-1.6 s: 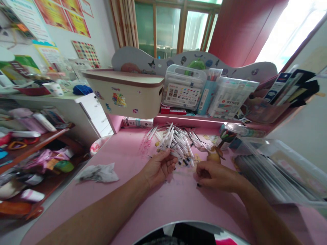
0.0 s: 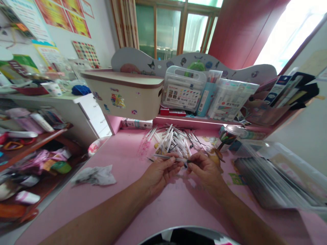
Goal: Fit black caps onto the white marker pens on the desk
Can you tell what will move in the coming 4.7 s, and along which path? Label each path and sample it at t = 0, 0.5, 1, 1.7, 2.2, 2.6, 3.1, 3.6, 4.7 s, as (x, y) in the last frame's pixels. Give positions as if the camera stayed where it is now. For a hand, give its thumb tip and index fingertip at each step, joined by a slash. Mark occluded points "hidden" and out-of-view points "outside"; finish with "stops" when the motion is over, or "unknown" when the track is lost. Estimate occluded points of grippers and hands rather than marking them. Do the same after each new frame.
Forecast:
white marker pen: (171, 158) (171, 159) (171, 159) (171, 160) (172, 160) (169, 155) (162, 151) (173, 154) (184, 167)
small black pen cap: (186, 163) (187, 163) (187, 163) (187, 164) (187, 165) (177, 172) hidden hidden hidden
left hand: (176, 159)/(176, 155) (177, 161)/(177, 157) (179, 161)/(178, 158) (178, 162)/(179, 159) (181, 162)/(179, 160) (174, 155)/(174, 162) (167, 150)/(169, 152) (176, 158)/(178, 160) (183, 172)/(184, 180)

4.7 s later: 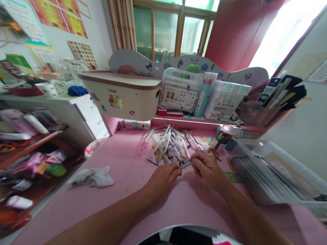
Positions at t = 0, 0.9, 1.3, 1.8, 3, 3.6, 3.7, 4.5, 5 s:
white marker pen: (181, 167) (183, 166) (184, 168) (240, 148) hidden hidden hidden hidden hidden
left hand: (181, 171)/(181, 180) (181, 172)/(181, 178) (177, 175)/(180, 172) (176, 161)/(176, 169) (178, 168)/(178, 176) (183, 184)/(184, 193) (183, 181)/(183, 189) (172, 154)/(170, 160) (172, 154)/(170, 160)
right hand: (191, 159)/(191, 164) (190, 165)/(190, 169) (185, 183)/(180, 186) (248, 156)/(240, 155) (231, 159)/(233, 166) (191, 155)/(193, 159) (195, 155)/(196, 160) (188, 156)/(186, 156) (191, 159)/(191, 162)

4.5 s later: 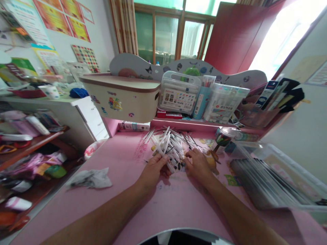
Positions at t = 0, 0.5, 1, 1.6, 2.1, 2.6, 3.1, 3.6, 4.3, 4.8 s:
white marker pen: (165, 157) (164, 157) (164, 158) (164, 157) (161, 157) (160, 155) (160, 156) (166, 159) (159, 153) (162, 156)
small black pen cap: hidden hidden hidden hidden (169, 173) (169, 173) (169, 173) (170, 173) (172, 173) (178, 165)
thin black ink refill: hidden hidden hidden hidden (194, 154) (181, 164) (181, 161) hidden hidden hidden
left hand: (170, 156)/(169, 162) (170, 156)/(169, 162) (170, 157)/(169, 163) (170, 156)/(169, 162) (159, 151)/(161, 154) (161, 151)/(162, 154) (164, 152)/(163, 154) (170, 157)/(168, 158) (162, 151)/(164, 152) (168, 158)/(166, 155)
right hand: (187, 158)/(185, 158) (190, 161)/(190, 164) (188, 157)/(183, 155) (191, 157)/(190, 160) (199, 160)/(197, 159) (196, 171)/(194, 167) (195, 169)/(194, 164) (177, 169)/(181, 166) (172, 174)/(170, 177) (179, 164)/(181, 161)

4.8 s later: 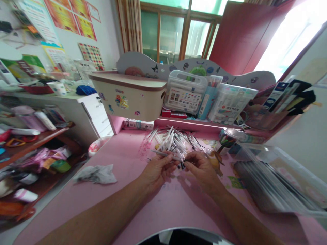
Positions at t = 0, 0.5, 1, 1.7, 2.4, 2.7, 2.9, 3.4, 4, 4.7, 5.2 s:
white marker pen: (166, 155) (166, 156) (167, 157) (167, 156) (168, 157) (167, 156) (167, 156) (167, 157) (167, 157) (157, 150) (160, 151)
small black pen cap: (182, 165) (182, 164) (182, 164) (182, 163) (183, 162) (182, 163) (182, 163) (182, 163) (183, 163) (172, 159) (173, 173)
left hand: (172, 157)/(170, 155) (173, 157)/(171, 155) (173, 157)/(171, 155) (175, 159)/(173, 156) (178, 161)/(176, 158) (178, 160)/(175, 157) (179, 161)/(176, 158) (178, 161)/(175, 158) (179, 160)/(175, 158) (159, 146)/(165, 153) (167, 149)/(168, 155)
right hand: (183, 163)/(185, 161) (183, 163)/(183, 162) (183, 163)/(184, 163) (183, 162)/(183, 164) (185, 159)/(185, 171) (183, 163)/(185, 167) (183, 163)/(184, 167) (182, 165)/(184, 166) (186, 159)/(186, 166) (189, 160)/(188, 162) (192, 169)/(188, 164)

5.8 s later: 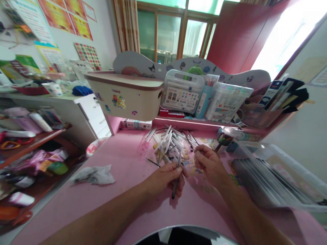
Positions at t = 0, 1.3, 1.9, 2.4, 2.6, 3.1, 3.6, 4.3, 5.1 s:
white marker pen: (177, 176) (183, 165) (181, 166) (182, 162) (181, 162) (217, 146) hidden hidden hidden
left hand: (184, 168)/(186, 175) (182, 169)/(184, 176) (180, 170)/(182, 177) (180, 166)/(183, 168) (176, 163)/(177, 164) (174, 160)/(174, 151) (174, 160)/(174, 153) (165, 147)/(166, 145) (164, 168)/(166, 174)
right hand: (194, 153)/(195, 153) (189, 158)/(191, 162) (188, 158)/(190, 162) (192, 153)/(194, 157) (188, 161)/(188, 163) (217, 151)/(212, 151) (270, 167)/(276, 174) (229, 163)/(232, 166) (172, 166)/(171, 165)

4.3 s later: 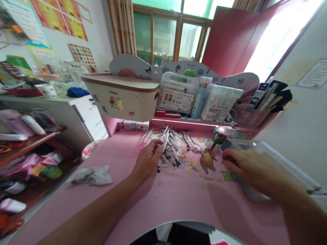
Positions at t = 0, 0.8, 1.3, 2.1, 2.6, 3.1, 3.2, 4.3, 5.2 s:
white marker pen: hidden hidden hidden (166, 154) (150, 139) (154, 148) (154, 148) (147, 145) (164, 155)
thin black ink refill: hidden hidden hidden hidden hidden (165, 157) (165, 157) (163, 158) (172, 159)
left hand: (161, 147)/(163, 145) (161, 167)/(163, 173) (162, 171)/(166, 177) (170, 158)/(169, 158) (153, 142)/(153, 147) (150, 160)/(153, 161) (151, 160)/(153, 161) (147, 135)/(148, 143) (164, 151)/(166, 151)
right hand: (222, 160)/(225, 162) (169, 165)/(168, 164) (170, 162)/(169, 165) (179, 164)/(180, 164) (174, 164)/(170, 164) (173, 166)/(169, 167) (173, 166)/(169, 167) (174, 168)/(168, 170) (174, 165)/(176, 161)

